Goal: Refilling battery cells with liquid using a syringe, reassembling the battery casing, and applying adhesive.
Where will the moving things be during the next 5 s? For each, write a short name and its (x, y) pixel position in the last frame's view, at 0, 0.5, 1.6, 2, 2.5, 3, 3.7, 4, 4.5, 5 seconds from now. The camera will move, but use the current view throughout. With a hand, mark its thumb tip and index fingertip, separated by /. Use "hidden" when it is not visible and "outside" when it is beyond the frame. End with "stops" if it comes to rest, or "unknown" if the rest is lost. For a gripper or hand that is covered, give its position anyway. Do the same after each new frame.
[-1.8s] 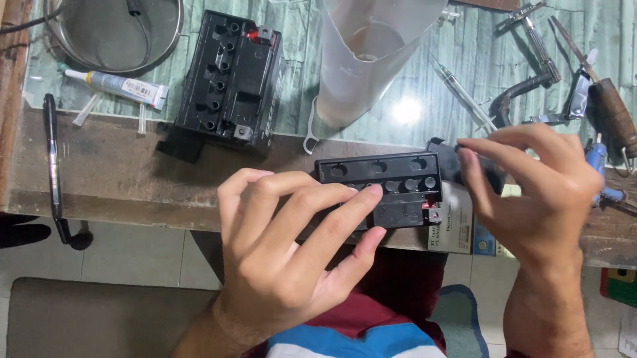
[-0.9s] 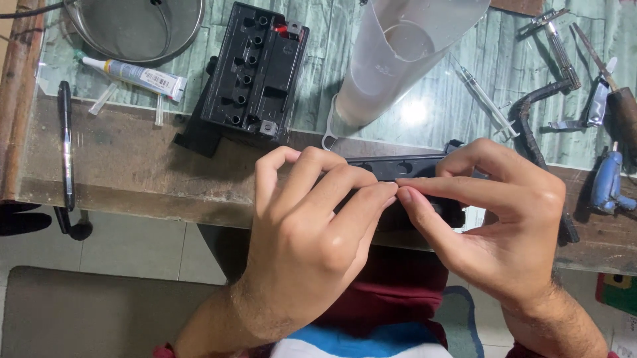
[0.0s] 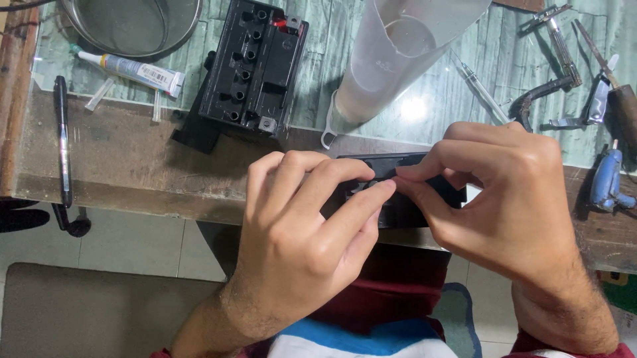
black battery with open cells: (254, 70) (254, 70) (252, 70) (251, 70) (289, 29) outside outside stops
translucent plastic pitcher: (401, 50) (401, 50) (408, 33) (426, 32) (517, 12) outside stops
T-7000 glue tube: (137, 71) (137, 71) (137, 71) (137, 71) (137, 71) (137, 71) (137, 71) (136, 68) (173, 89) (201, 44)
left hand: (366, 194)/(385, 189) (404, 225)/(394, 186) (289, 147)/(196, 72) (280, 136)/(197, 69) (317, 105)/(240, 23) (360, 66)/outside (157, 77)/(161, 45) (167, 80)/(173, 65) (123, 96)/(150, 67) (212, 32)/(198, 31)
right hand: (405, 171)/(413, 189) (461, 140)/(473, 123) (363, 104)/outside (377, 95)/outside (449, 69)/outside (494, 42)/outside (565, 71)/outside (590, 96)/outside (636, 119)/outside (593, 142)/(612, 138)

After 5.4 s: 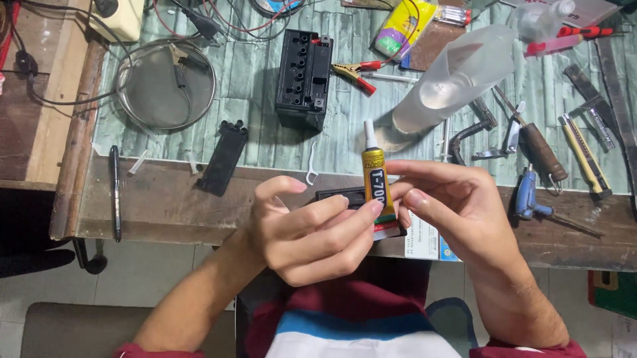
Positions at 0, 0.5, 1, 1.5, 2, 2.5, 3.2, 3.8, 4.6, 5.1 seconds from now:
T-7000 glue tube: (377, 182) (394, 167) (412, 167) (388, 147) (262, 138) (149, 192) (155, 195) stops
black-handled alligator clip: (179, 65) (179, 65) (179, 65) (179, 65) (179, 65) (179, 65) (179, 65) (161, 65) (183, 86) (179, 89)
left hand: (361, 227)/(367, 233) (376, 172)/(351, 127) (386, 162)/(383, 145) (363, 146)/(361, 126) (264, 132)/(253, 97) (150, 181)/(119, 162) (192, 94)/(156, 87) (138, 77)/(139, 72) (170, 94)/(167, 89) (279, 120)/(266, 99)
right hand: (408, 195)/(386, 166) (410, 182)/(400, 156) (445, 181)/(437, 149) (425, 163)/(417, 136) (431, 159)/(428, 130) (397, 273)/(406, 155) (364, 246)/(396, 156) (363, 235)/(394, 145) (436, 207)/(440, 178) (432, 204)/(435, 183)

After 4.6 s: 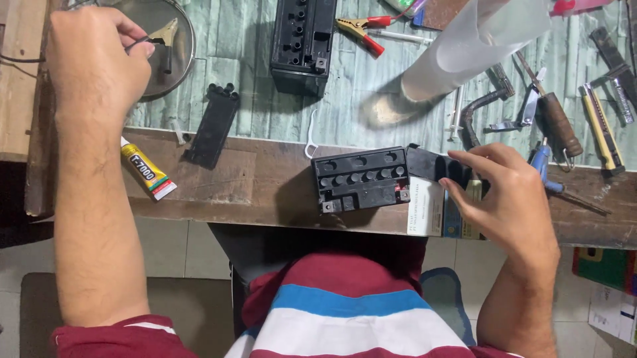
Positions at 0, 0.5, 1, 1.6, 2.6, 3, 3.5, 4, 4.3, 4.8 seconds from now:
black battery cover with yellow label: (438, 166) (435, 165) (461, 167) (340, 185) (343, 175) (341, 172) (347, 173) (349, 169) stops
left hand: (150, 49)/(145, 44) (278, 81)/(262, 54) (356, 153)/(351, 136) (330, 194)/(318, 164) (324, 194)/(317, 153) (326, 192)/(319, 156) (333, 198)/(319, 163) (324, 188)/(320, 157) (325, 182)/(320, 160) (340, 167)/(348, 152)
right hand: (446, 182)/(452, 151) (440, 179)/(445, 156) (473, 160)/(482, 164) (367, 180)/(365, 179) (385, 186)/(391, 149) (387, 185)/(395, 142) (392, 186)/(397, 145) (394, 174)/(399, 143) (394, 170)/(394, 138) (389, 166)/(379, 134)

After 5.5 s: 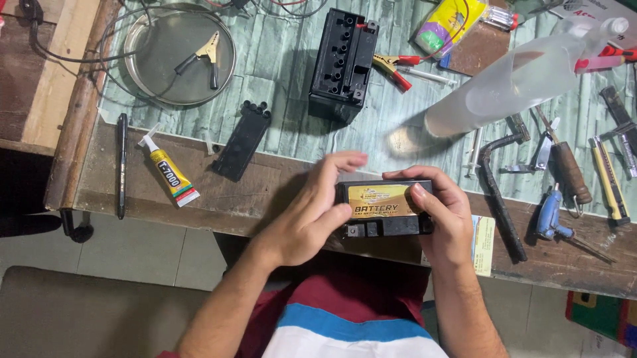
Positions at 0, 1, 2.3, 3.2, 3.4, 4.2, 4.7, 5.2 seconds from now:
black battery with capped cells: (386, 208) (389, 207) (376, 194) stops
black battery cover with yellow label: (385, 199) (389, 199) (377, 185) stops
black-handled alligator clip: (205, 56) (195, 58) (316, 210) (321, 209) (324, 209) (321, 210) (331, 208) (331, 208)
left hand: (346, 211)/(362, 165) (206, 75)/(183, 40) (292, 198)/(306, 190) (299, 195)/(311, 191) (299, 197)/(314, 190) (317, 209)/(301, 207) (329, 204)/(331, 200) (341, 213)/(335, 201)
right hand: (414, 189)/(404, 176) (386, 238)/(411, 166) (374, 228)/(421, 157) (374, 225)/(409, 162) (367, 223)/(403, 163) (372, 224)/(413, 156) (371, 222)/(421, 150) (369, 221)/(418, 148)

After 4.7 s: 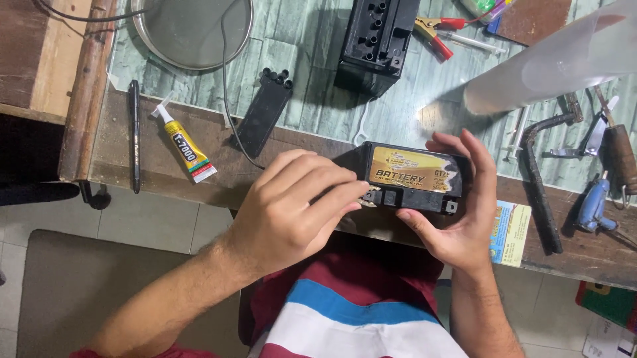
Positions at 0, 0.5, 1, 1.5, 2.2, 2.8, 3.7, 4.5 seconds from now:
black battery with capped cells: (414, 179) (412, 179) (410, 181) (410, 181) (412, 184) (341, 150) (332, 149) (341, 149)
black battery cover with yellow label: (415, 169) (412, 170) (412, 172) (412, 172) (427, 175) (343, 140) (332, 138) (351, 139)
black-handled alligator clip: (360, 196) (361, 196) (350, 191) (347, 196) hidden hidden (247, 190) (247, 190)
red-handled alligator clip: (435, 31) (435, 31) (435, 31) (422, 34) (427, 20) (436, 67) (409, 166) (415, 162)
left hand: (358, 191)/(361, 187) (371, 201)/(365, 188) (371, 192)/(362, 191) (369, 210)/(361, 210) (374, 197)/(412, 153) (333, 193)/(333, 112) (387, 164)/(390, 161) (389, 185)/(387, 156)
right hand: (402, 211)/(465, 133) (399, 210)/(462, 130) (417, 227)/(469, 124) (438, 68)/(432, 27) (458, 34)/(448, 23) (445, 72)/(431, 48) (421, 189)/(409, 124) (433, 169)/(431, 148)

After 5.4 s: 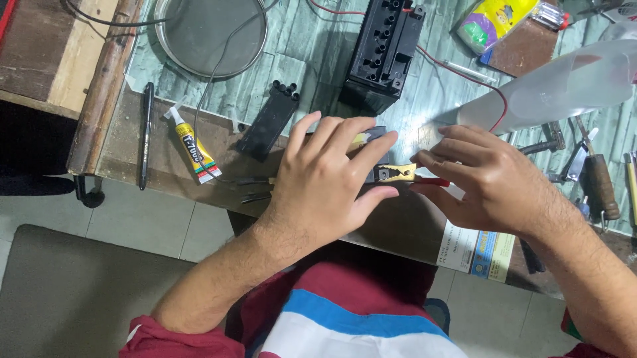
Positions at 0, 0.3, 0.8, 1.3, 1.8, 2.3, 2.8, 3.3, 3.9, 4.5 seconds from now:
black battery cover with yellow label: (356, 140) (346, 142) (346, 142) (343, 146) (338, 147) (338, 147) (338, 147) (338, 147) (350, 138) (341, 146)
black-handled alligator clip: (263, 187) (263, 187) (281, 182) (281, 182) (280, 181) (281, 181) (282, 182) (282, 179) (283, 183) (284, 186)
left hand: (396, 194)/(391, 138) (385, 201)/(362, 112) (283, 196)/(278, 172) (349, 195)/(346, 134) (277, 194)/(269, 170) (272, 186)/(268, 168) (274, 189)/(269, 172) (304, 179)/(303, 181) (335, 129)/(324, 107) (309, 174)/(315, 133)
right hand: (413, 187)/(415, 162) (402, 187)/(405, 160) (407, 172)/(405, 162) (402, 180)/(401, 164) (411, 180)/(408, 161) (409, 177)/(409, 156) (407, 178)/(407, 159) (389, 183)/(390, 164) (365, 143)/(347, 108) (379, 166)/(380, 126)

